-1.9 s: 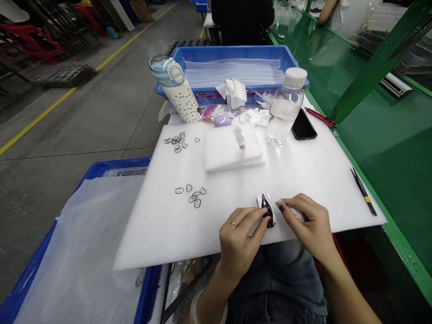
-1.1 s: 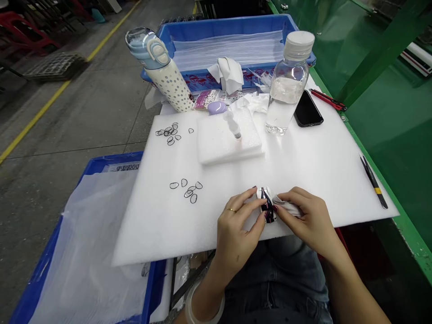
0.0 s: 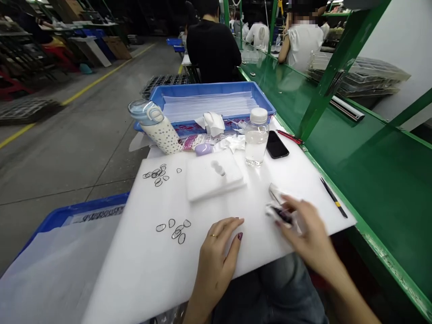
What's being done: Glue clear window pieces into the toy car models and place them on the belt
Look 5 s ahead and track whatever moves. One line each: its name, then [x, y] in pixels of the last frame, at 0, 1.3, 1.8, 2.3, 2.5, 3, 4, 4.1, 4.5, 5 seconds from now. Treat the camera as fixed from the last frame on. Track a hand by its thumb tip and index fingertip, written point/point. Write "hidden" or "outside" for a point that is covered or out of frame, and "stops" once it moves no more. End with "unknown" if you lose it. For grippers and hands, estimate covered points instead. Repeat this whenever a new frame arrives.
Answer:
white and black toy car: [281, 214] [416, 235] [416, 235] [416, 235] [416, 235] [416, 235] hidden hidden hidden hidden
white wiping cloth: [278, 195] [293, 207] stops
black tweezers with yellow band: [333, 197] [294, 140] [286, 136] [289, 134] hidden hidden hidden hidden hidden hidden
right hand: [282, 219]/[281, 197] [298, 146]/[298, 140] [286, 140]/[288, 137] [291, 141]/[293, 140] [283, 132]/[283, 130] unknown

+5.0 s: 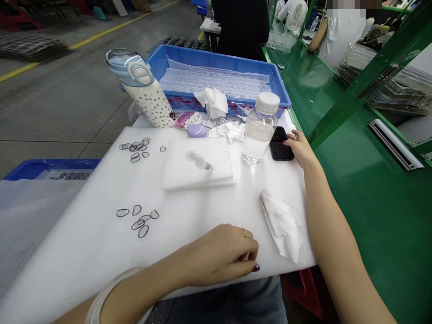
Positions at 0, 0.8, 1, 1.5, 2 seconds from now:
right hand: [282, 143]/[288, 128] [286, 144]/[291, 130] [289, 152]/[290, 128] [324, 151]/[319, 149] [308, 152]/[310, 151]

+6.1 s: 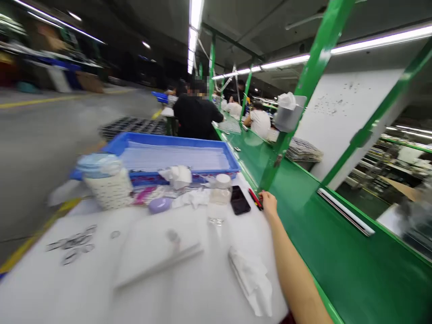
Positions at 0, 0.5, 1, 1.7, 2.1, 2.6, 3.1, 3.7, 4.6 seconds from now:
small purple earbud: hidden [93, 227] [128, 232] [161, 220] [162, 212] [160, 212] [160, 208] [155, 211] [160, 213]

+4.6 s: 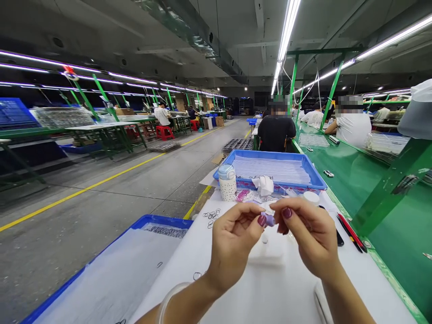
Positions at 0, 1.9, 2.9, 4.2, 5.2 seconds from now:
small purple earbud: [268, 219] [276, 250] [276, 244] [277, 240] [267, 236]
left hand: [265, 215]/[264, 213] [271, 256]/[271, 252] [265, 246]/[268, 244] [271, 245]/[270, 235] [258, 225]/[266, 227]

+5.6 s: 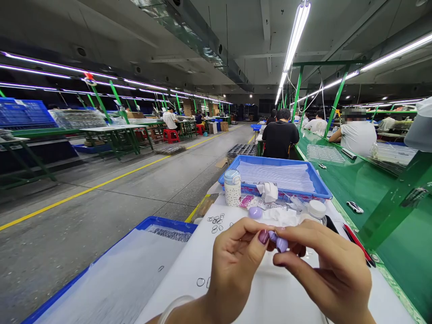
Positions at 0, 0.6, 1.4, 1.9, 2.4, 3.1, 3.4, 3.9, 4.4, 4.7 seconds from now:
small purple earbud: [279, 241] [275, 242] [281, 240] [271, 238] [272, 239] [274, 239] [273, 237] [277, 229] [276, 220] [275, 218]
left hand: [266, 229]/[275, 237] [266, 234]/[275, 235] [262, 238]/[276, 241] [263, 228]/[272, 230] [261, 227]/[270, 231] [268, 230]/[276, 232] [263, 228]/[272, 228] [265, 220]/[274, 228] [276, 217]/[269, 213] [276, 219]/[274, 207]
right hand: [277, 250]/[275, 236] [275, 249]/[272, 236] [282, 246]/[277, 235] [272, 245]/[270, 232] [272, 245]/[270, 234] [274, 244]/[272, 237] [274, 240]/[269, 235] [277, 236]/[273, 226] [280, 224]/[269, 210] [293, 215]/[284, 211]

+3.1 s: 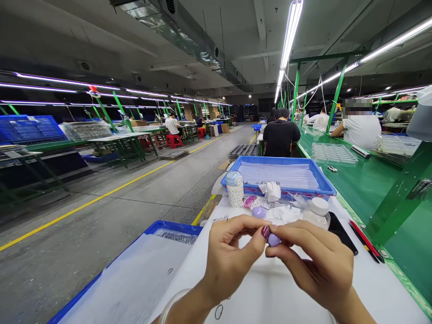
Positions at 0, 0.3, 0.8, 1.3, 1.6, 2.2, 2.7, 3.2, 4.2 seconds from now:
small purple earbud: [273, 238] [272, 236] [276, 228] [276, 219] [274, 218] [275, 225] [281, 237] [274, 233] [278, 249]
left hand: [267, 229]/[275, 231] [262, 228]/[272, 227] [264, 220]/[273, 227] [275, 216]/[269, 212] [275, 219]/[273, 207] [274, 225]/[276, 222] [272, 235]/[278, 237] [266, 234]/[273, 239] [270, 257]/[276, 257]
right hand: [273, 243]/[271, 236] [273, 239]/[268, 234] [277, 235]/[271, 225] [281, 223]/[268, 210] [293, 213]/[283, 210] [292, 221]/[283, 221] [276, 242]/[277, 236] [270, 239]/[276, 237] [268, 261]/[279, 253]

